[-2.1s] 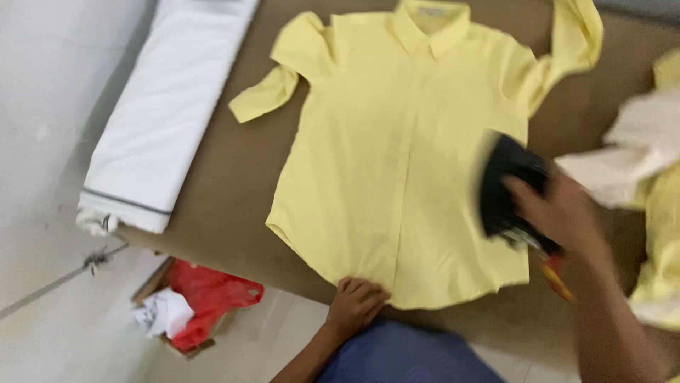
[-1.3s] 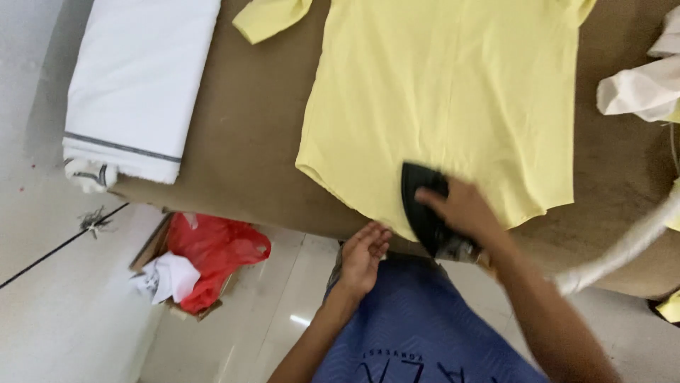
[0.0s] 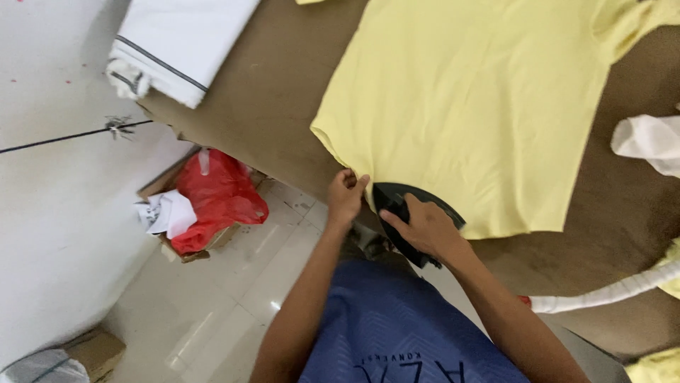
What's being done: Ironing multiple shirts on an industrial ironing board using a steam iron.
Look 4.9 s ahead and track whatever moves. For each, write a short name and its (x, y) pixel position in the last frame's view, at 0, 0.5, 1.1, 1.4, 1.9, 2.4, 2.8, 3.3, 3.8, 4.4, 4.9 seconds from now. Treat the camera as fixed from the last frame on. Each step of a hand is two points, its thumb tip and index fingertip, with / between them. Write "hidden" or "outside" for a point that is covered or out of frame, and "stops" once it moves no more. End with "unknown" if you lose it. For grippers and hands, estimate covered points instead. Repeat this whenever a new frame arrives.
black steam iron: (412, 221) (410, 223) (395, 210) (383, 193) (372, 181) (360, 162) (338, 127) (338, 141) outside (343, 74) (372, 131)
yellow long-sleeved shirt: (473, 85) (479, 87) (479, 87) (473, 89) (471, 78) (476, 68) (471, 64) (470, 68) (479, 65) (472, 88) (472, 88)
left hand: (366, 174)/(354, 172) (363, 169)/(355, 176) (337, 124)/(327, 144) (330, 107)/(322, 121) (325, 95)/(320, 98) (327, 97)/(308, 77) (316, 79)/(309, 74) outside (328, 95)/(326, 113) (306, 101)/(297, 98) (291, 101)/(282, 107)
right hand: (384, 215)/(408, 211) (377, 220)/(403, 203) (365, 204)/(389, 200) (359, 182)/(380, 178) (350, 171)/(375, 170) (337, 147)/(364, 141) (313, 119)/(333, 122) (301, 152)/(324, 153) outside (320, 75)/(342, 91) (329, 134)/(350, 142)

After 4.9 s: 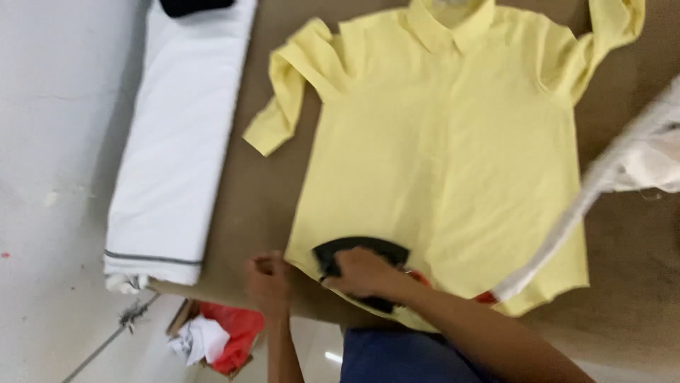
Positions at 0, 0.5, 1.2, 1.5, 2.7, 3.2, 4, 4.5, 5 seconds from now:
black steam iron: (361, 268) (507, 152) (548, 242) (651, 262) outside stops
yellow long-sleeved shirt: (441, 165) (441, 165) (441, 165) (441, 165) (366, 259) outside outside outside outside
left hand: (274, 253)/(268, 259) (490, 315)/(493, 307) (358, 229)/(350, 221) (312, 224)/(290, 219) (304, 199)/(299, 188) outside outside outside outside
right hand: (322, 282)/(344, 273) (476, 133)/(506, 140) (530, 214)/(533, 211) (648, 224)/(663, 248) (471, 282)/(488, 279) outside outside outside outside

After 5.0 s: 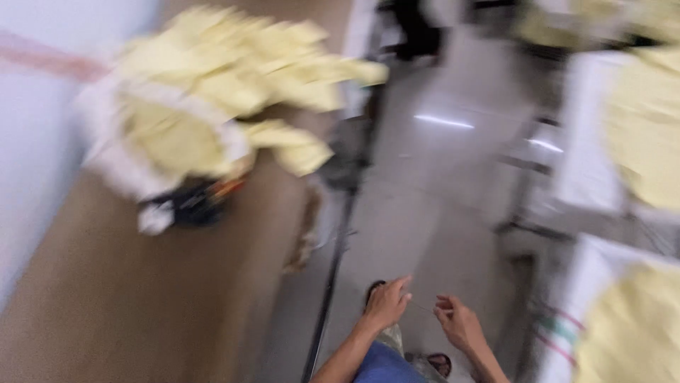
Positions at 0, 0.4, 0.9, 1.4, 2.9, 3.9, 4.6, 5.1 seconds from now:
black steam iron: (191, 202) (191, 202) (199, 253) (111, 366) (111, 366) (134, 268) (150, 216) (150, 216)
yellow long-sleeved shirt: hidden hidden (274, 138) (234, 168) outside (206, 364) (261, 298) (286, 325)
left hand: (407, 296)/(407, 279) (210, 195)/(192, 186) (213, 237)/(218, 241) (115, 281)/(111, 288) outside outside (186, 370)/(191, 366) outside
right hand: (435, 313)/(436, 304) (289, 212)/(294, 210) (277, 158)/(281, 153) (274, 247)/(278, 242) (264, 342)/(279, 324) (110, 276)/(102, 270) (307, 255)/(316, 250) (343, 287)/(345, 278)

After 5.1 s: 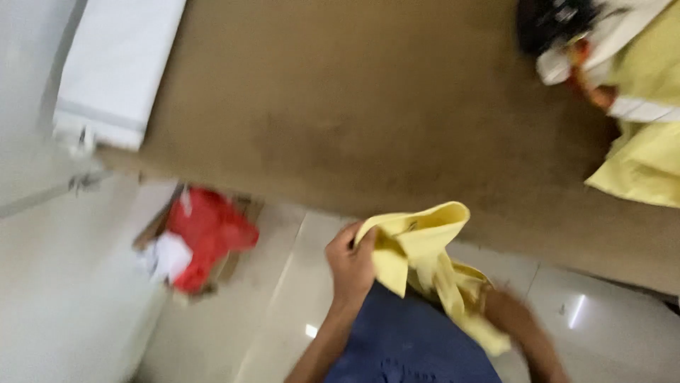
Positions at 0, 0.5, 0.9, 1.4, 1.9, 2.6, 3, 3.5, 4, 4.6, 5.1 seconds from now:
yellow long-sleeved shirt: (430, 261) (388, 257) (415, 262) (414, 253) (389, 255) (371, 243) (387, 242) (390, 247) (365, 248) (274, 290) (290, 167)
left hand: (371, 228)/(374, 227) (371, 271)/(369, 256) (343, 238)/(378, 231) (355, 252)/(362, 240) (363, 267)/(356, 267) (375, 272)/(362, 263) (327, 249)/(330, 240) (370, 252)/(388, 258) (304, 259)/(328, 270) (25, 345)/(55, 347) (247, 56)/(229, 66)
right hand: (463, 301)/(468, 295) (435, 278)/(436, 269) (474, 237)/(434, 237) (444, 255)/(431, 241) (416, 252)/(413, 236) (375, 258)/(389, 251) (435, 240)/(438, 236) (374, 281)/(381, 290) (408, 261)/(420, 265) (455, 303)/(460, 291) (522, 155)/(529, 148)

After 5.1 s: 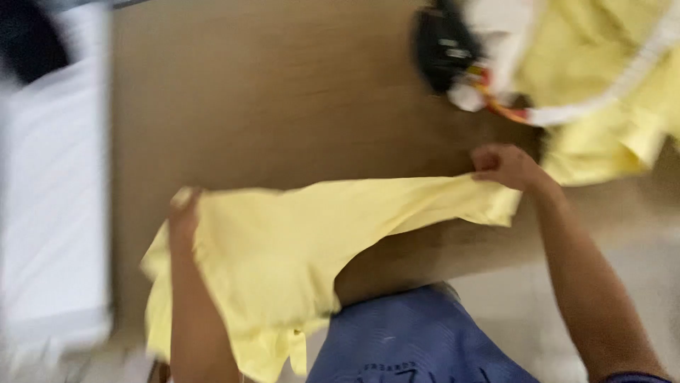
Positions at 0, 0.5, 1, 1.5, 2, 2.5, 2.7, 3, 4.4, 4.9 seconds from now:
black steam iron: (446, 47) (446, 47) (446, 47) (446, 47) (446, 47) (446, 47) (446, 47) (433, 45) (393, 211) (328, 232)
yellow long-sleeved shirt: (271, 261) (268, 268) (259, 260) (256, 260) (263, 257) (257, 257) (267, 254) (267, 254) (267, 254) (259, 257)
left hand: (189, 191)/(175, 202) (205, 202)/(190, 212) (189, 202)/(177, 211) (193, 200)/(181, 209) (227, 204)/(200, 204) (344, 212)/(322, 188) (359, 215)/(337, 194) (396, 214)/(378, 192) (245, 220)/(219, 206) (191, 208)/(199, 208)
right hand: (475, 179)/(478, 169) (503, 198)/(507, 194) (517, 205)/(512, 191) (507, 194)/(506, 181) (507, 171)/(516, 173) (518, 166)/(534, 172) (545, 137)/(556, 145) (426, 4)/outside (356, 204)/(379, 198) (290, 241)/(309, 219)

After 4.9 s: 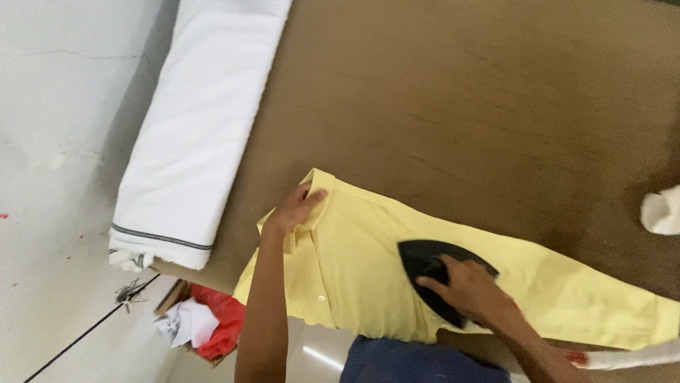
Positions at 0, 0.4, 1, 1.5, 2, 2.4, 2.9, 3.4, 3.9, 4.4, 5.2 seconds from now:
black steam iron: (446, 279) (376, 205) (499, 307) (658, 293) (590, 94) (590, 94) (590, 94) (590, 94) (590, 94) (612, 119) (540, 171)
yellow long-sleeved shirt: (361, 266) (366, 273) (366, 273) (357, 266) (550, 314) (589, 356) outside (569, 307) (570, 309) (554, 309) (554, 309)
left hand: (325, 189)/(322, 188) (311, 192)/(287, 165) (415, 217)/(409, 189) (281, 239)/(273, 240) (533, 294)/(527, 286) outside (317, 307)/(307, 292) (476, 224)/(466, 214) (537, 220)/(519, 217) (538, 218)/(523, 220) (377, 251)/(370, 248)
right hand: (420, 278)/(438, 259) (340, 196)/(367, 199) (490, 305)/(502, 293) (653, 264)/(653, 270) (592, 177)/(598, 173) (593, 284)/(579, 280) outside (596, 213)/(602, 235) (632, 180)/(673, 174) (627, 112)/(629, 114) (546, 145)/(563, 166)

